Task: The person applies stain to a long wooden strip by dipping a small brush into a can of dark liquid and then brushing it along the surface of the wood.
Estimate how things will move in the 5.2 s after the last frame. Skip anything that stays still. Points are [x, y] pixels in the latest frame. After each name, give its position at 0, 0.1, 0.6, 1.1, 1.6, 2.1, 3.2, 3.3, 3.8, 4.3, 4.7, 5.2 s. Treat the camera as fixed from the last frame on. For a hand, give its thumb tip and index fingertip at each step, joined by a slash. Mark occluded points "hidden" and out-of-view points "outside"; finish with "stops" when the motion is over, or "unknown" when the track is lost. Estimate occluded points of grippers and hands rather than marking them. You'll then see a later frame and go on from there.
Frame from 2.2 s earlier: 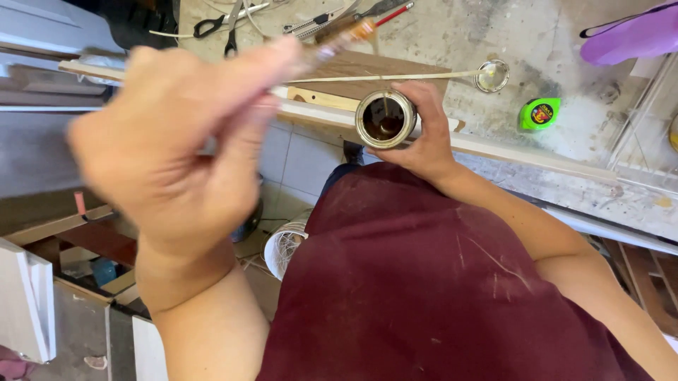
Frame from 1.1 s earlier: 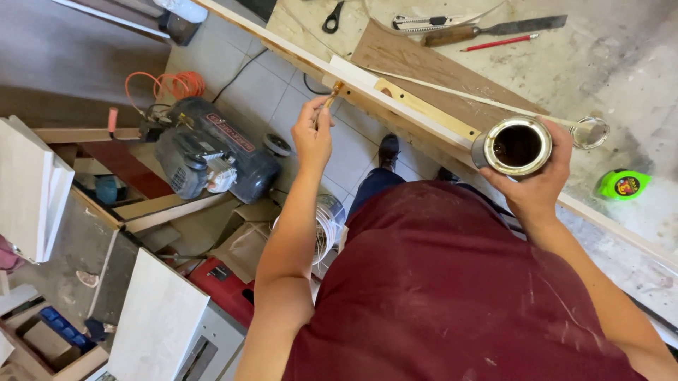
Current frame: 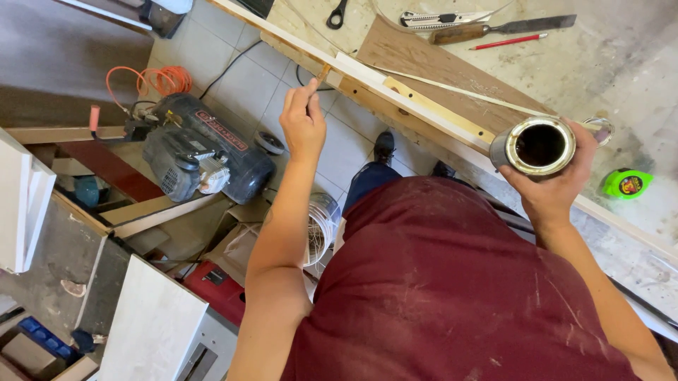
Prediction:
small wooden-handled brush: [318, 83] [322, 87] [360, 104] [393, 125] [373, 114] [378, 113] [361, 108] [399, 120] [325, 85] [322, 83] [367, 109] [371, 112]
left hand: [314, 98]/[320, 83] [319, 100]/[326, 86] [352, 113]/[359, 102] [383, 133]/[391, 126] [366, 119]/[374, 120] [371, 123]/[374, 122] [362, 116]/[362, 122] [392, 126]/[382, 146] [325, 97]/[328, 101] [318, 93]/[322, 83] [365, 107]/[373, 107] [370, 117]/[372, 108]

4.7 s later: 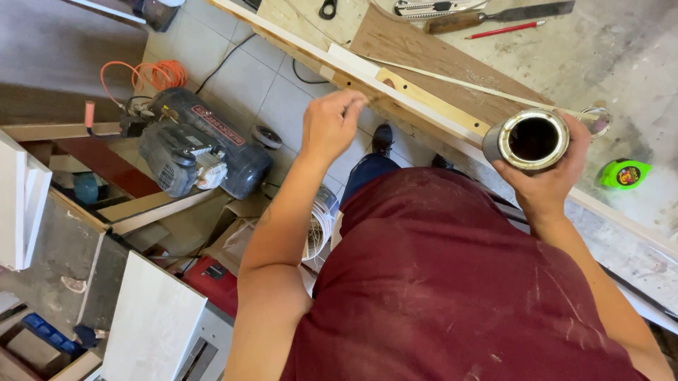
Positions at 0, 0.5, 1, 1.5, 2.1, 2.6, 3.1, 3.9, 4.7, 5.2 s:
small wooden-handled brush: [358, 103] [363, 105] [481, 156] [496, 169] [520, 191] hidden hidden [388, 120] [448, 147] [435, 143]
open metal can of dark stain: [529, 141] [530, 140] [531, 157] [557, 184] [501, 186] [532, 192] [594, 204] [623, 198] stops
left hand: [356, 100]/[364, 100] [362, 110]/[365, 101] [452, 148]/[473, 150] [562, 195]/[547, 188] [506, 181]/[501, 187] [546, 303]/[655, 304] unknown
right hand: [496, 157]/[556, 119] [497, 159]/[556, 118] [491, 181]/[563, 124] [506, 202]/[572, 149] [464, 198]/[528, 164] [496, 210]/[554, 164] [559, 230]/[614, 179] [591, 218]/[653, 173] [593, 219]/[659, 172] [595, 220]/[659, 172]

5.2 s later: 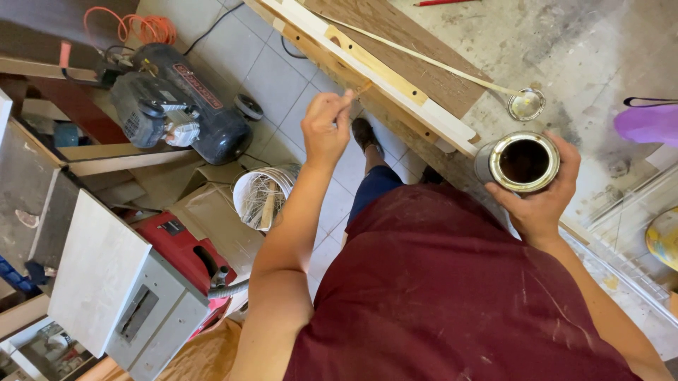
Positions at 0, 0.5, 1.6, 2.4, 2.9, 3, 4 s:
small wooden-handled brush: [356, 94] [318, 69] [342, 78] [408, 135] [395, 125] [387, 121] [384, 115]
left hand: [346, 101]/[353, 99] [312, 75]/[318, 71] [332, 85]/[340, 81] [399, 139]/[406, 133] [385, 131]/[390, 128] [380, 126]/[385, 125] [374, 122]/[380, 123]

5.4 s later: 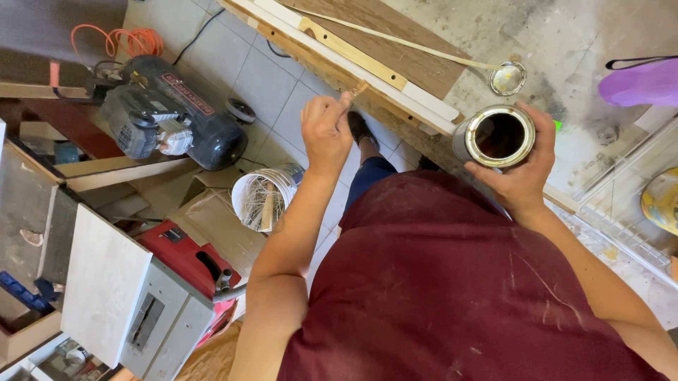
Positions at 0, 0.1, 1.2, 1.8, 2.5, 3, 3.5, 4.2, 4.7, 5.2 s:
small wooden-handled brush: [353, 93] [372, 104] [332, 90] [360, 98] [369, 103] [361, 96] [326, 84] [468, 152] [564, 173] [446, 139]
open metal can of dark stain: [496, 137] [497, 136] [496, 139] [494, 136] [494, 135] [496, 135] [496, 132] [507, 147] [529, 166] [539, 160]
left hand: [346, 101]/[350, 107] [361, 112]/[365, 117] [325, 92]/[330, 95] [348, 98]/[351, 99] [356, 103]/[359, 104] [351, 98]/[354, 99] [327, 86]/[331, 85] [449, 149]/[456, 148] [552, 162]/[546, 164] [319, 101]/[304, 130]
right hand: [467, 161]/[521, 108] [468, 161]/[522, 108] [467, 162]/[522, 109] [466, 162]/[520, 106] [465, 160]/[519, 107] [467, 160]/[521, 105] [468, 157]/[522, 104] [464, 172]/[536, 116] [485, 181]/[558, 134] [498, 181]/[571, 135]

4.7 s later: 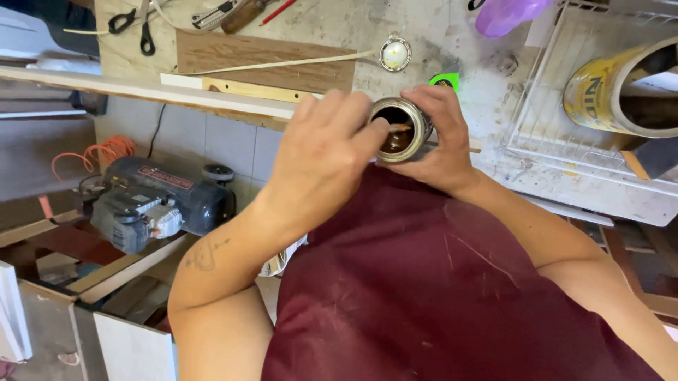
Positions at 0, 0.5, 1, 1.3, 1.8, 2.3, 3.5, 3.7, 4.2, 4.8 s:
small wooden-handled brush: [392, 128] [320, 136] [279, 140] [277, 134] [291, 135] [246, 123] [349, 86] [297, 114] [249, 140] [264, 131]
open metal can of dark stain: [399, 129] [409, 119] [455, 117] [449, 116] [451, 117] [418, 117] [410, 117] [411, 117] [413, 110] [414, 108]
left hand: [375, 124]/[376, 127] [8, 180]/[44, 200] [276, 149]/[276, 142] [278, 144]/[281, 139] [283, 142]/[288, 138] [242, 133]/[246, 129] [315, 92]/[323, 76] outside/[35, 202] [248, 151]/[247, 143] [260, 144]/[260, 137]
right hand: [373, 157]/[405, 92] [388, 152]/[420, 87] [429, 145]/[476, 84] [424, 143]/[469, 85] [426, 143]/[471, 86] [398, 149]/[431, 88] [386, 148]/[422, 83] [389, 148]/[423, 86] [392, 141]/[431, 80] [395, 137]/[433, 78]

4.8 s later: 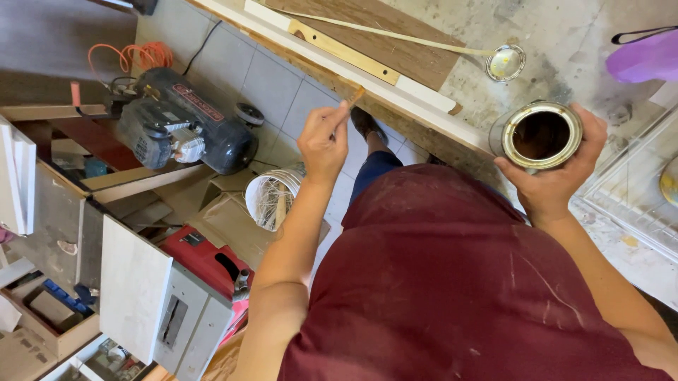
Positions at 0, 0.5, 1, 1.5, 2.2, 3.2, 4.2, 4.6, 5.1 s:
small wooden-handled brush: [353, 101] [336, 97] [335, 79] [347, 99] [345, 96] [467, 142] [419, 82] [373, 123] [354, 104]
open metal can of dark stain: [537, 135] [537, 135] [537, 132] [538, 134] [538, 135] [518, 142] [520, 143] [548, 145] [540, 140]
left hand: [343, 112]/[347, 106] [332, 106]/[336, 104] [327, 90]/[334, 84] [343, 106]/[347, 100] [344, 104]/[349, 101] [448, 137]/[457, 136] [429, 141]/[403, 75] [363, 129]/[372, 122] [354, 117]/[361, 111]
right hand: [500, 157]/[575, 112] [499, 157]/[575, 111] [500, 156]/[574, 111] [500, 155]/[574, 110] [500, 156]/[575, 111] [475, 164]/[557, 113] [482, 165]/[553, 113] [504, 163]/[581, 118] [504, 162]/[576, 113]

